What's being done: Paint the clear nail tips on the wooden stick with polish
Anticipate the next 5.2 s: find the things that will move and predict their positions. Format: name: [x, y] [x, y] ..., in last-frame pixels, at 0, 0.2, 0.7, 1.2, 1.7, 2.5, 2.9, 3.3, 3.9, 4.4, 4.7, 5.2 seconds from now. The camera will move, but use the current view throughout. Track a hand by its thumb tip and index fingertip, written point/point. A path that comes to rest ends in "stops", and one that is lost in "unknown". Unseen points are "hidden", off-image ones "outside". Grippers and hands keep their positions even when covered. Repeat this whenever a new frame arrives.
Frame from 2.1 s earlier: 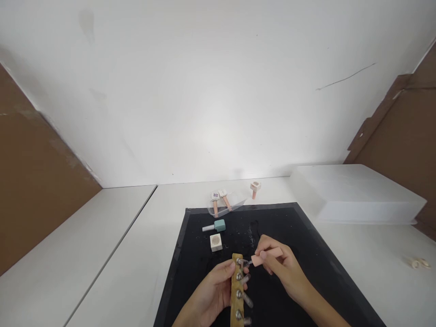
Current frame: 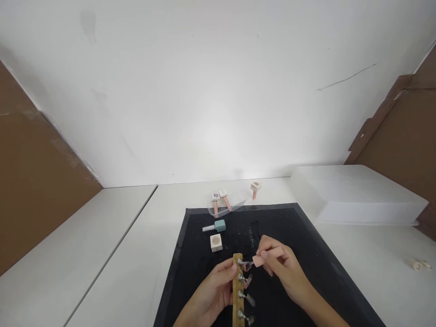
wooden stick with clear nail tips: [238, 294] [238, 293] [239, 294] [239, 295] [242, 290] [239, 290] [238, 293] [238, 293] [239, 294] [243, 286] [244, 283] [242, 274]
pink-handled nail polish brush: [264, 257] [264, 258] [264, 258] [264, 258] [275, 247] [262, 253] [261, 252] [262, 251] [265, 245] [258, 249] [257, 251] [256, 253]
left hand: [239, 264]/[246, 263] [238, 263]/[245, 263] [239, 264]/[247, 263] [241, 268]/[248, 269] [245, 273]/[251, 270] [236, 259]/[246, 263] [237, 260]/[246, 264] [236, 260]/[245, 264] [236, 261]/[246, 263] [240, 263]/[246, 259] [242, 266]/[247, 262] [244, 267]/[246, 259]
right hand: [260, 249]/[260, 261] [258, 250]/[260, 263] [259, 249]/[260, 261] [260, 247]/[260, 258] [270, 237]/[268, 250] [259, 245]/[257, 254] [259, 244]/[256, 252] [261, 244]/[257, 251] [261, 245]/[253, 239] [252, 262]/[248, 244] [251, 264]/[246, 247] [251, 265]/[247, 252]

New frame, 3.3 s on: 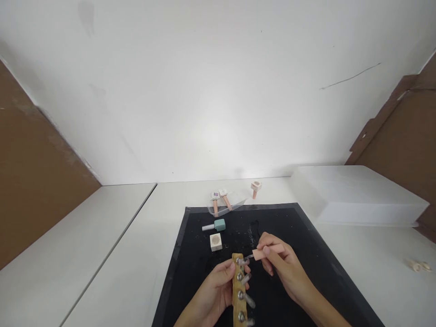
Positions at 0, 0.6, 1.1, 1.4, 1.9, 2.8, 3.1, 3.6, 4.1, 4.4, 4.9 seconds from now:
wooden stick with clear nail tips: [240, 295] [240, 296] [245, 288] [246, 285] [244, 275] [243, 275] [244, 277] [245, 279] [244, 278] [244, 280] [248, 287]
left hand: [238, 261]/[247, 265] [238, 262]/[247, 264] [242, 264]/[248, 260] [244, 267]/[249, 263] [245, 268]/[247, 260] [244, 271]/[246, 259] [243, 271]/[246, 259] [243, 270]/[247, 259] [244, 271]/[248, 262] [245, 275]/[251, 266] [242, 267]/[249, 261]
right hand: [263, 245]/[259, 252] [264, 246]/[255, 240] [254, 263]/[250, 245] [253, 265]/[248, 248] [253, 266]/[249, 253] [251, 270]/[247, 254] [254, 268]/[248, 250] [255, 258]/[252, 250] [255, 261]/[252, 252] [253, 264]/[251, 253] [255, 255]/[253, 249]

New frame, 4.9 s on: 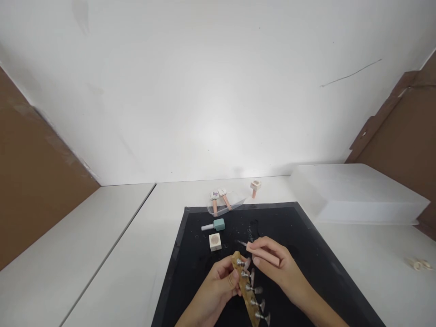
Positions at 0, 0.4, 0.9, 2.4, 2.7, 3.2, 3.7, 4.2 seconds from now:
pink-handled nail polish brush: [261, 253] [273, 255] [272, 265] [273, 261] [272, 259] [270, 254] [267, 253] [267, 253]
left hand: [241, 270]/[248, 263] [237, 262]/[248, 263] [238, 266]/[247, 264] [237, 261]/[247, 261] [236, 261]/[246, 261] [232, 256]/[243, 258] stops
right hand: [254, 257]/[251, 251] [267, 255]/[258, 258] [268, 269]/[262, 268] [269, 263]/[265, 265] [270, 262]/[264, 260] [269, 248]/[264, 253] [266, 247]/[261, 252] [265, 247]/[260, 254]

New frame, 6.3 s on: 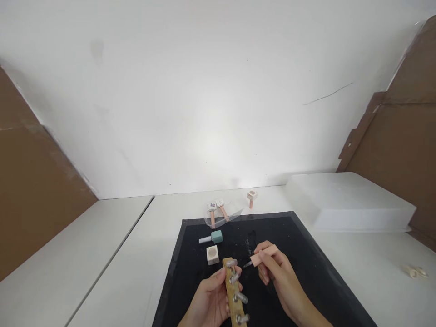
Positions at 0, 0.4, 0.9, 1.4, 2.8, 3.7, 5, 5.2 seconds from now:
wooden stick with clear nail tips: [234, 297] [234, 296] [234, 297] [235, 296] [234, 294] [231, 290] stops
pink-handled nail polish brush: [261, 256] [264, 257] [268, 252] [266, 252] [254, 282] [255, 269] [259, 270] [259, 270]
left hand: [227, 265]/[238, 268] [227, 265]/[239, 267] [226, 265]/[237, 267] [226, 265]/[237, 267] [224, 263]/[232, 256] [222, 261]/[232, 262] [221, 258]/[231, 258] [221, 258]/[231, 258]
right hand: [259, 248]/[255, 256] [262, 250]/[258, 256] [266, 245]/[265, 251] [264, 245]/[263, 253] [251, 273]/[250, 284] [253, 262]/[251, 271] [259, 261]/[254, 272] [258, 262]/[253, 272]

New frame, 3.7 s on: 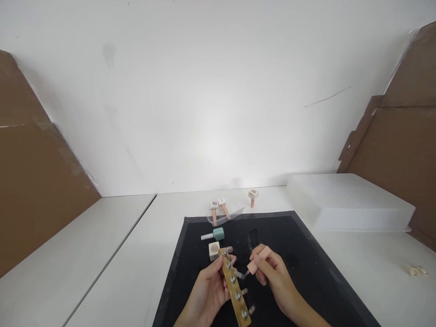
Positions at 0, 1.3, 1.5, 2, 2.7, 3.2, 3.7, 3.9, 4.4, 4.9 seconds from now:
wooden stick with clear nail tips: [233, 282] [232, 280] [231, 280] [231, 279] [231, 279] [228, 276] [229, 276] [229, 276] [227, 244] [226, 195]
pink-handled nail polish brush: [257, 262] [261, 261] [261, 261] [255, 267] [255, 269] [257, 258] [253, 265] [255, 262] [259, 252] [268, 200]
left hand: [224, 255]/[234, 256] [223, 252]/[233, 253] [223, 252]/[233, 253] [224, 253]/[233, 255] [222, 252]/[231, 254] [220, 251]/[232, 253] [222, 251]/[231, 252] [221, 251]/[230, 251] [219, 220]/[230, 221] [220, 176]/[230, 178]
right hand: [255, 254]/[252, 264] [260, 253]/[256, 264] [260, 254]/[254, 265] [253, 260]/[253, 273] [253, 261]/[252, 275] [253, 250]/[256, 268] [251, 257]/[250, 271] [252, 254]/[253, 270] [252, 248]/[255, 266] [259, 201]/[260, 215]

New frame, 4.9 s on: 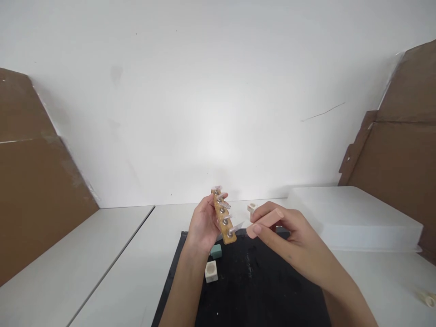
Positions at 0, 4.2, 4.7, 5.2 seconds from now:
wooden stick with clear nail tips: [223, 213] [226, 222] stops
pink-handled nail polish brush: [262, 224] hidden hidden [264, 239]

